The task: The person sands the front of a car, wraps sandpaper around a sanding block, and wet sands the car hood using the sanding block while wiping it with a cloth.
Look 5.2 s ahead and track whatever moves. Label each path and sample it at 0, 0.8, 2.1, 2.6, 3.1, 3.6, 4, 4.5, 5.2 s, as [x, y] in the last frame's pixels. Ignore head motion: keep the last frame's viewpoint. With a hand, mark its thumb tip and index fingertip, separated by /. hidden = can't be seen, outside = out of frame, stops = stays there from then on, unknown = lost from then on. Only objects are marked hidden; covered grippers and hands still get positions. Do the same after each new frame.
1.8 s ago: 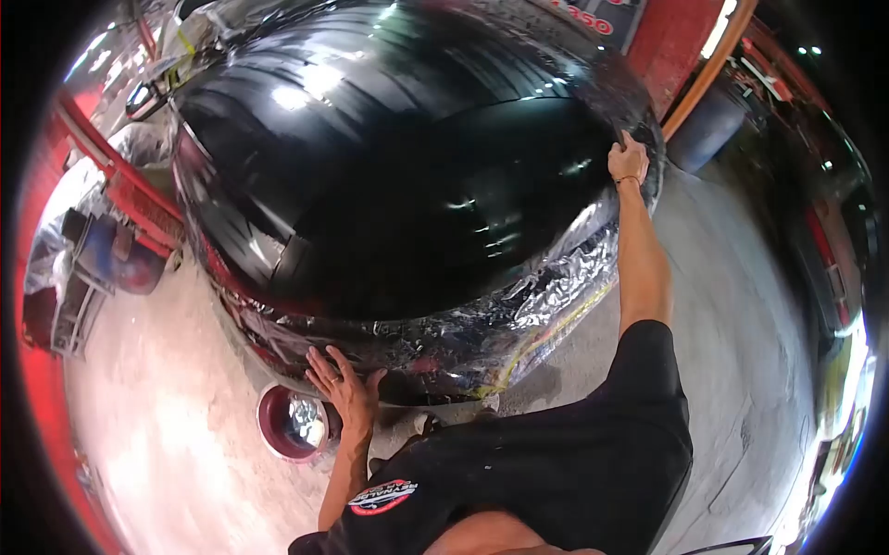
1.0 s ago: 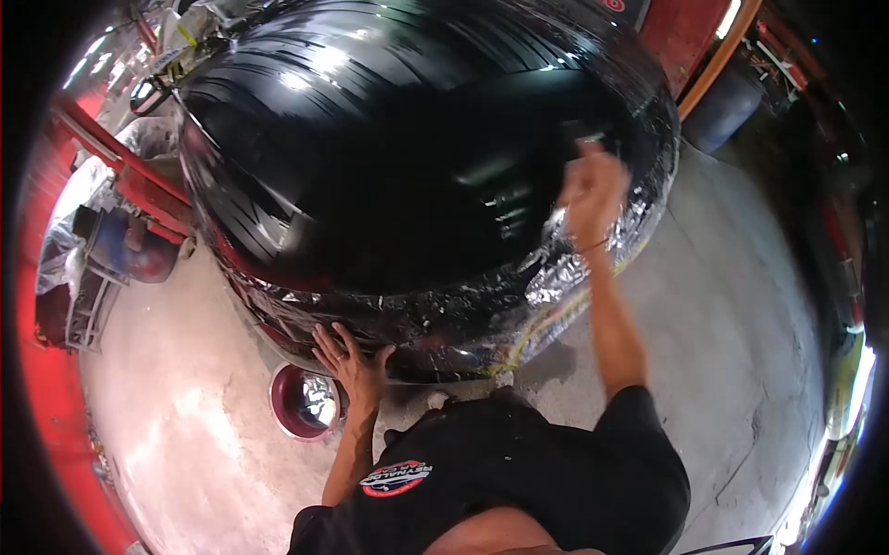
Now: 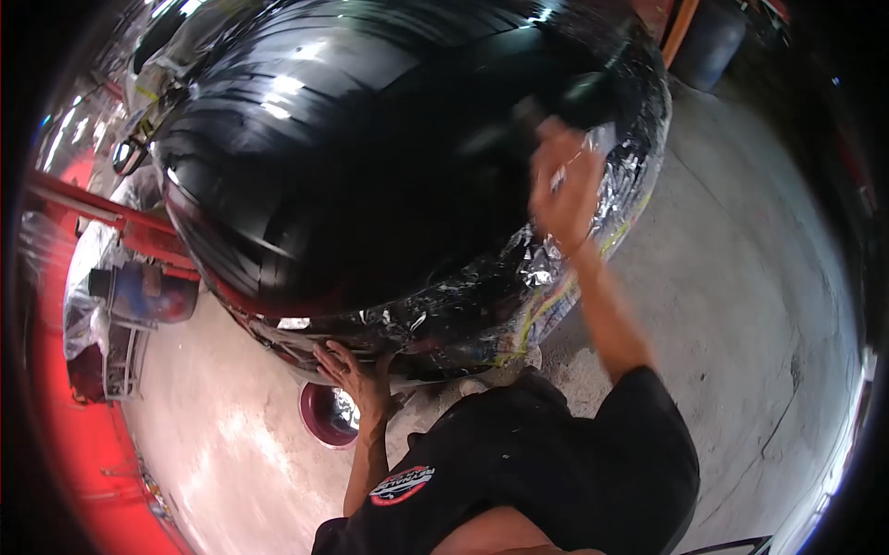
dark rectangular rubber block: [532, 117] [340, 318] [228, 314] [279, 320] [632, 96] [533, 13] [267, 158] [341, 42] [207, 160]
left hand: [390, 355]/[328, 341] [378, 356]/[328, 340] [472, 489]/[478, 496] [389, 444]/[397, 444] [434, 466]/[440, 469] [377, 430]/[381, 433] [440, 454]/[437, 459] [310, 358]/[274, 365] [353, 313]/[288, 317]
right hand: [539, 158]/[541, 130] [367, 342]/[343, 324] [236, 302]/[224, 312] [306, 329]/[275, 320] [620, 101]/[634, 93] [533, 18]/[540, 11] [283, 164]/[277, 160] [347, 64]/[339, 43] [221, 161]/[223, 158]

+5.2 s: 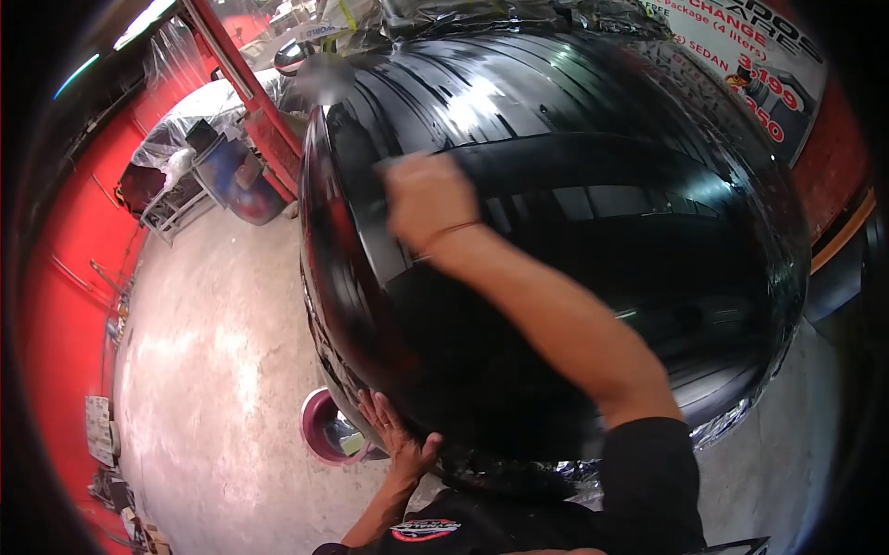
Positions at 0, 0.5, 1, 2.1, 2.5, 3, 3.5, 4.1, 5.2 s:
dark rectangular rubber block: [388, 171] [481, 143] [572, 166] [643, 123] [309, 270] [324, 170] [344, 346] [433, 475] outside
right hand: [404, 186]/[407, 182] [483, 168]/[476, 147] [581, 188]/[573, 167] [648, 135]/[651, 135] [300, 291]/[293, 281] [317, 181]/[309, 172] [339, 365]/[320, 363] [429, 504]/[419, 488] outside

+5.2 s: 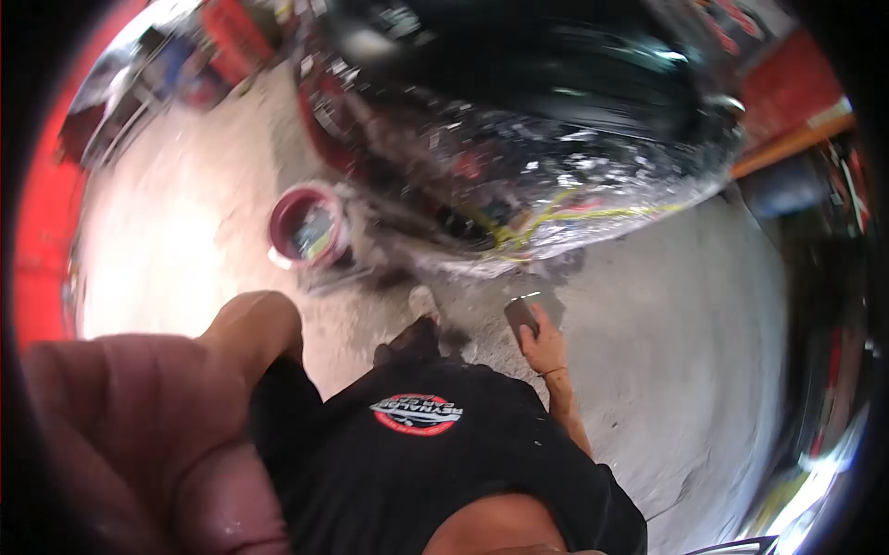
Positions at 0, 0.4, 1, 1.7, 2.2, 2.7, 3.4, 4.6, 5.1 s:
dark rectangular rubber block: [522, 318] [399, 287] [264, 246] [264, 246] [264, 246] [264, 246] [264, 246] hidden hidden
right hand: [521, 328]/[529, 305] [390, 294]/[389, 276] [81, 311]/[69, 259] unknown

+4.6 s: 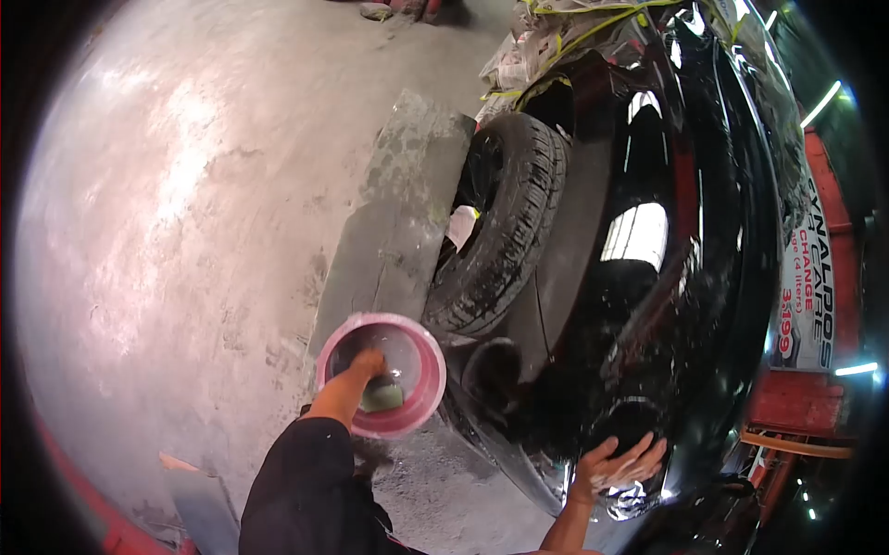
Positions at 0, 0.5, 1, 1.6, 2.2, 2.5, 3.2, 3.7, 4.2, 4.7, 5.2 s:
gray sandpaper sheet with yellow backing: hidden hidden hidden [369, 345] [538, 527] outside outside outside outside outside outside
left hand: [383, 368]/[378, 364] [376, 394]/[370, 390] [370, 388]/[366, 383] [366, 349]/[370, 341] [508, 524]/[506, 526] outside outside outside outside outside outside
right hand: [618, 439]/[653, 433] [618, 441]/[653, 435] [617, 442]/[652, 436] [621, 444]/[653, 437] [525, 537]/[527, 525] outside outside outside outside outside outside

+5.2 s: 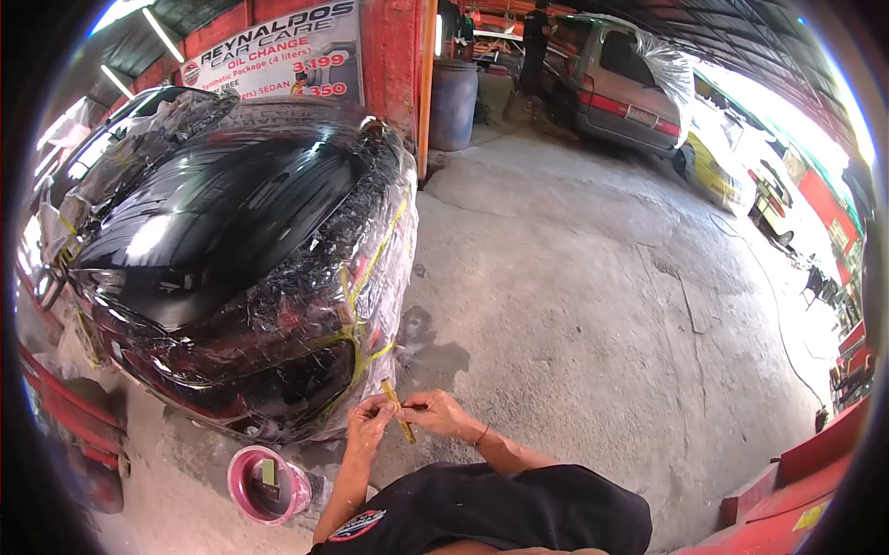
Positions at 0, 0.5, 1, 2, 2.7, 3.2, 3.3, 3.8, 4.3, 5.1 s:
gray sandpaper sheet with yellow backing: [397, 411] [382, 386] [389, 384] [391, 386] [386, 384] [390, 381] [397, 383] [383, 387] [388, 377] [390, 391]
left hand: [393, 404]/[390, 397] [379, 390]/[382, 381] [381, 388]/[381, 378] [389, 391]/[387, 381] [391, 389]/[388, 380] [392, 388]/[392, 379] [391, 387]/[393, 381] [378, 388]/[374, 375] [383, 379]/[380, 372] [400, 393]/[365, 361]
right hand: [399, 412]/[403, 412] [401, 401]/[397, 400] [402, 401]/[401, 386] [406, 401]/[405, 391] [404, 393]/[402, 390] [403, 404]/[404, 394] [408, 400]/[408, 396] [403, 397]/[401, 395] [409, 393]/[407, 389] [411, 387]/[411, 391]

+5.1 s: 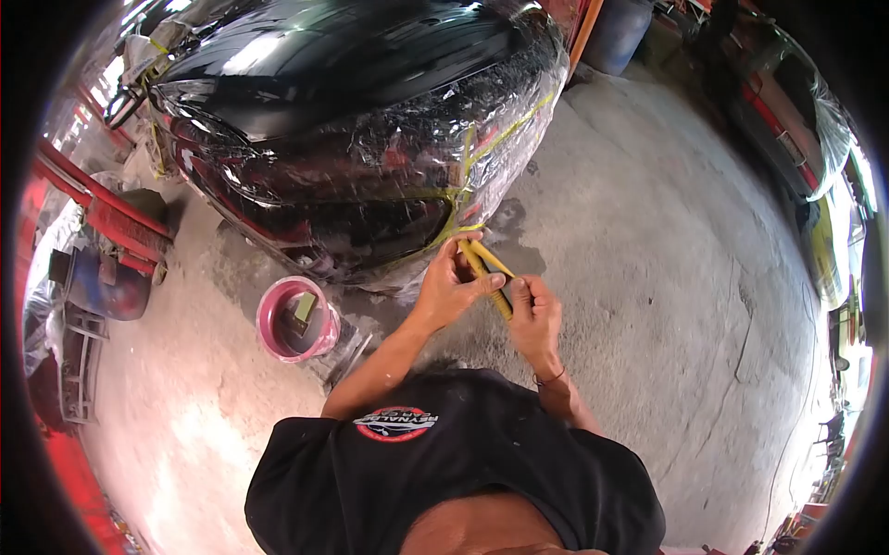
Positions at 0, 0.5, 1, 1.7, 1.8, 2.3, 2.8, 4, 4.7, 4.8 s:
gray sandpaper sheet with yellow backing: [488, 273] [506, 277] [505, 283] [502, 276] [501, 274] [494, 278] [489, 269] [477, 277] [485, 282] [484, 286]
left hand: [498, 281]/[473, 230] [505, 292]/[496, 281] [493, 297]/[488, 271] [480, 275]/[468, 258] [476, 271]/[458, 243] [442, 267]/[445, 252] [422, 226]/[432, 233] [454, 251]/[444, 242] [465, 290]/[464, 288] [461, 287]/[460, 290]
right hand: [514, 279]/[510, 283] [540, 268]/[531, 284] [527, 270]/[521, 278] [539, 266]/[533, 266] [541, 266]/[535, 265] [541, 265]/[535, 262] [543, 256]/[536, 248] [499, 274]/[494, 269] [486, 280]/[494, 265] [483, 284]/[490, 269]

